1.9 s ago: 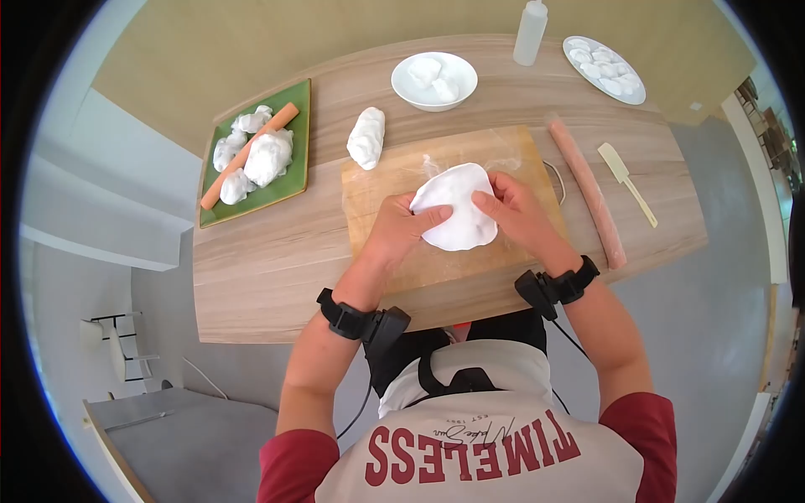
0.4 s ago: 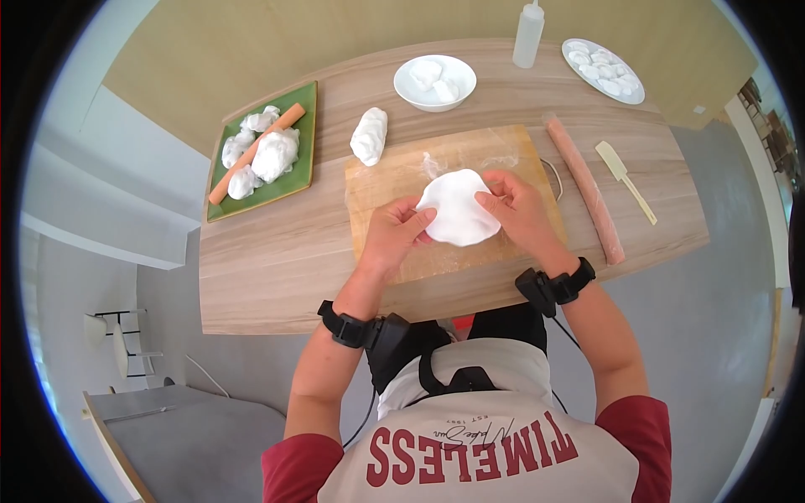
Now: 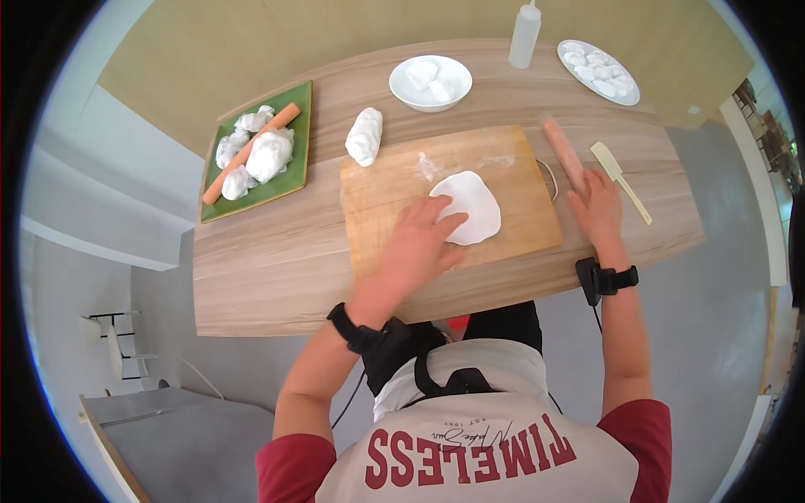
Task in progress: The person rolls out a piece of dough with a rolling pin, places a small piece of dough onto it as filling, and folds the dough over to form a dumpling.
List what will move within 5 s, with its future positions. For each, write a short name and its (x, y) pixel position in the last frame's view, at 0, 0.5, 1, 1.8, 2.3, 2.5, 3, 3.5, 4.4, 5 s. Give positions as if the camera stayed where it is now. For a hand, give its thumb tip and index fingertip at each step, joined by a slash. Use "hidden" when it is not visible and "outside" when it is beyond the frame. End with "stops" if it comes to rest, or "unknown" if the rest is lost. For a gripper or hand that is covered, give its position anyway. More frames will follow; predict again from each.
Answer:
flat round white dough wrapper: (468, 207) (455, 213) (458, 211) (458, 211) (458, 211) (458, 211) (456, 208) (465, 199) (459, 193) (459, 193)
pink plastic-wrapped rolling pin: (584, 186) (588, 184) (506, 229) (505, 202) (503, 217) (504, 198) (500, 238) (549, 189) (512, 211) (508, 185)
left hand: (456, 241)/(462, 216) (422, 194)/(433, 195) (448, 210)/(454, 179) (455, 174)/(454, 149) (457, 221)/(448, 176) (426, 164)/(425, 152) (441, 197)/(446, 176) (449, 186)/(443, 174) (452, 243)/(462, 208) (465, 215)/(457, 171)
right hand: (574, 194)/(585, 171) (582, 190)/(591, 165) (492, 242)/(486, 210) (482, 189)/(491, 153) (480, 231)/(485, 187) (476, 180)/(484, 152) (501, 246)/(492, 226) (555, 212)/(557, 182) (516, 231)/(503, 207) (486, 180)/(485, 147)

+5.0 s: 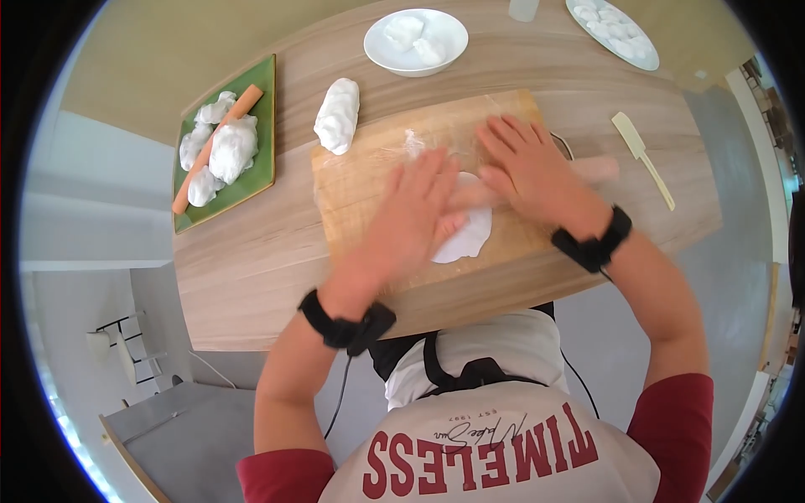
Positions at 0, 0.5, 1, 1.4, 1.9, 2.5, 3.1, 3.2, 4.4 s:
flat round white dough wrapper: (463, 226) (463, 226) (463, 226) (463, 226) (460, 239) (465, 259) (463, 213) (461, 215) (466, 269)
pink plastic-wrapped rolling pin: (518, 185) (524, 207) (531, 232) (537, 215) (625, 167) (628, 181) stops
oblong lump of white dough: (336, 114) (336, 114) (336, 114) (336, 114) (336, 114) (336, 114) (336, 114) (336, 114) (371, 251)
left hand: (463, 220)/(450, 162) (479, 266)/(466, 198) (474, 326)/(476, 264) (433, 281)/(425, 235) (448, 260)/(459, 247) (403, 215)/(423, 213) (348, 183)/(340, 164) (320, 168)/(305, 147) (399, 304)/(358, 227)
right hand: (488, 170)/(485, 126) (498, 219)/(497, 166) (518, 267)/(511, 219) (539, 234)/(529, 205) (614, 162)/(618, 139) (491, 211)/(476, 189) (483, 178)/(480, 143) (479, 179)/(474, 139) (408, 280)/(402, 226)

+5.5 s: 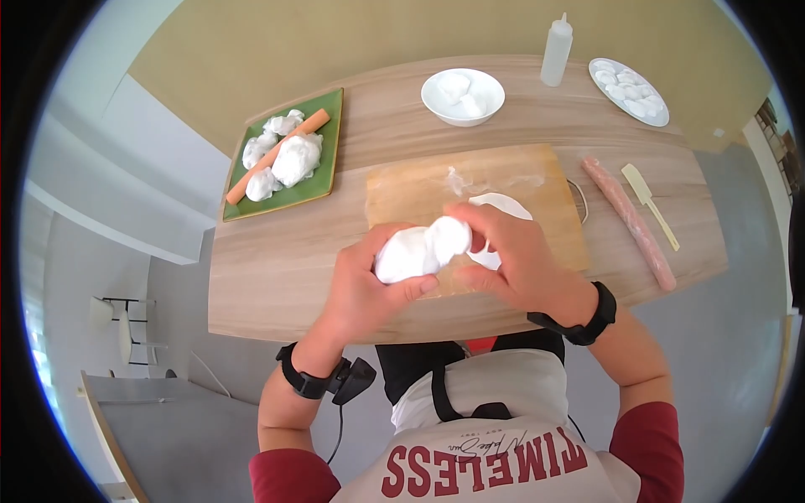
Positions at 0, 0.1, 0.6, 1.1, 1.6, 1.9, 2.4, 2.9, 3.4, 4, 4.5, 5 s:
oblong lump of white dough: (409, 254) (407, 257) (402, 244) (415, 248) (411, 258) (348, 206) (393, 146) stops
small piece of white dough: hidden hidden hidden hidden hidden (461, 357) (519, 250) (504, 254) (512, 241) hidden hidden (468, 258)
left hand: (436, 282)/(416, 235) (435, 288)/(420, 243) (418, 270)/(404, 223) (419, 258)/(414, 216) (435, 288)/(424, 250) (367, 223)/(344, 199) (387, 161)/(398, 130) (408, 163)/(413, 130) (443, 164)/(444, 144) (442, 268)/(464, 198) (445, 248)/(482, 220) (460, 240)/(479, 220)
right hand: (457, 254)/(456, 216) (453, 271)/(449, 234) (461, 245)/(465, 222) (463, 241)/(453, 255) (450, 269)/(446, 248) (438, 374)/(436, 355) (507, 249)/(495, 243) (494, 230)/(477, 231) (507, 207)/(484, 200) (428, 319)/(423, 248) (444, 261)/(447, 198) (525, 188)/(502, 163)

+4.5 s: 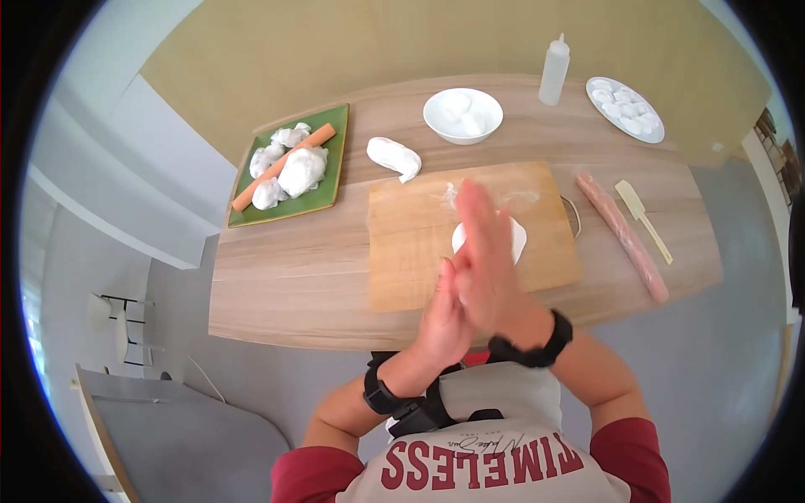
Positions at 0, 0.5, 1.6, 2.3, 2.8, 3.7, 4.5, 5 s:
small piece of white dough: hidden (464, 269) (462, 265) (468, 264) (482, 261) (500, 235) (503, 237) (489, 245)
left hand: (442, 259)/(478, 234) (457, 252)/(476, 234) (451, 262)/(458, 249) (461, 261)/(461, 255) (471, 264)/(475, 253) (464, 226)/(459, 215) (471, 217)/(471, 213) (465, 223)/(475, 222)
right hand: (442, 270)/(446, 212) (519, 203)/(499, 180) (475, 277)/(472, 250) (485, 263)/(474, 245) (489, 267)/(484, 254) (509, 239)/(509, 227) (514, 244)/(514, 228) (501, 253)/(500, 237)

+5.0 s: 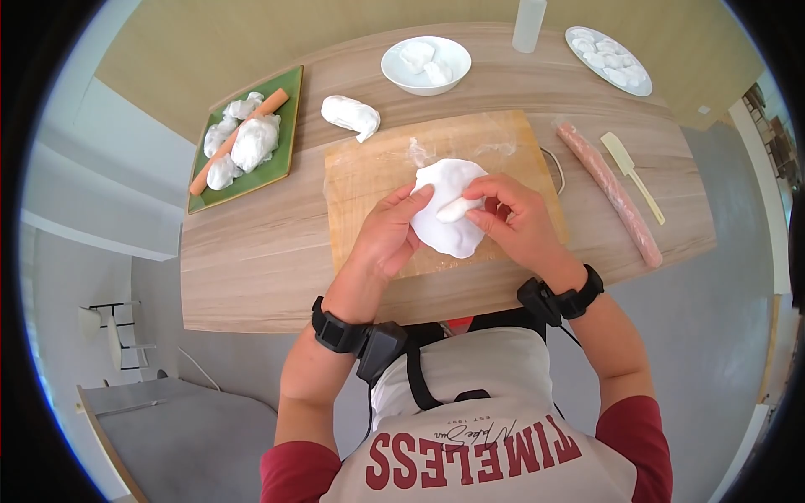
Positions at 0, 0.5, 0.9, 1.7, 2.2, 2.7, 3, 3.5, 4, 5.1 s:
flat round white dough wrapper: (448, 206) (446, 211) (450, 221) (454, 219) (449, 224) (453, 226) (453, 225) (453, 226) (453, 224) (453, 233)
left hand: (428, 185)/(441, 182) (443, 212)/(437, 179) (443, 224)/(441, 189) (454, 225)/(441, 192) (449, 219)/(438, 193) (442, 235)/(444, 202) (443, 233)/(445, 214) (436, 233)/(436, 216) (431, 232)/(442, 219) (462, 252)/(455, 225)
right hand: (473, 217)/(470, 199) (485, 204)/(483, 169) (468, 220)/(472, 168) (463, 225)/(476, 172) (470, 224)/(471, 188) (466, 228)/(465, 214) (466, 230)/(464, 214) (476, 227)/(473, 212) (481, 228)/(477, 218) (482, 222)/(488, 216)

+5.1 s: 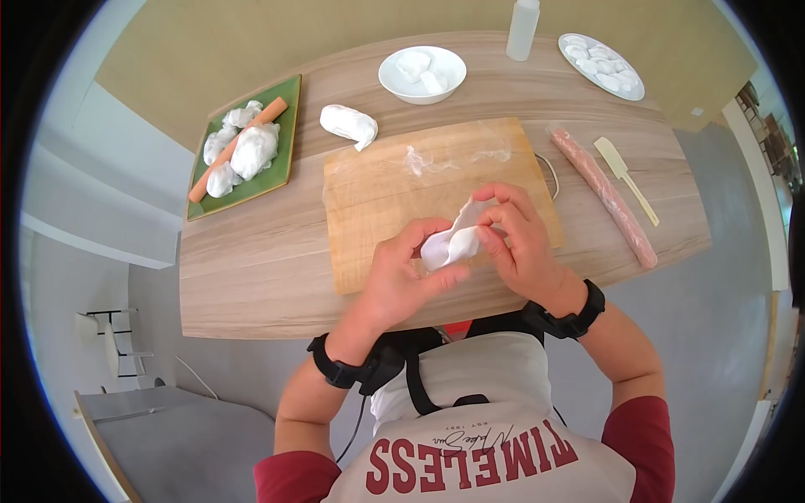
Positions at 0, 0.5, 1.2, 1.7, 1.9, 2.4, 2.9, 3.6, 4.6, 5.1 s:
flat round white dough wrapper: (453, 240) (454, 253) (452, 257) (451, 263) (453, 258) (452, 260) (445, 259) (447, 259) (470, 268) (459, 269)
left hand: (462, 259)/(454, 233) (444, 267)/(446, 240) (442, 253)/(447, 241) (445, 252)/(450, 239) (428, 243)/(437, 237) (442, 256)/(442, 240) (435, 254)/(430, 237) (430, 253)/(425, 238) (457, 267)/(461, 253) (426, 271)/(442, 244)
right hand: (481, 230)/(486, 224) (468, 259)/(477, 224) (467, 257)/(461, 234) (463, 260)/(456, 238) (466, 258)/(470, 229) (468, 253)/(473, 242) (468, 266)/(478, 253) (485, 261)/(473, 235) (456, 287)/(446, 212) (479, 248)/(441, 226)

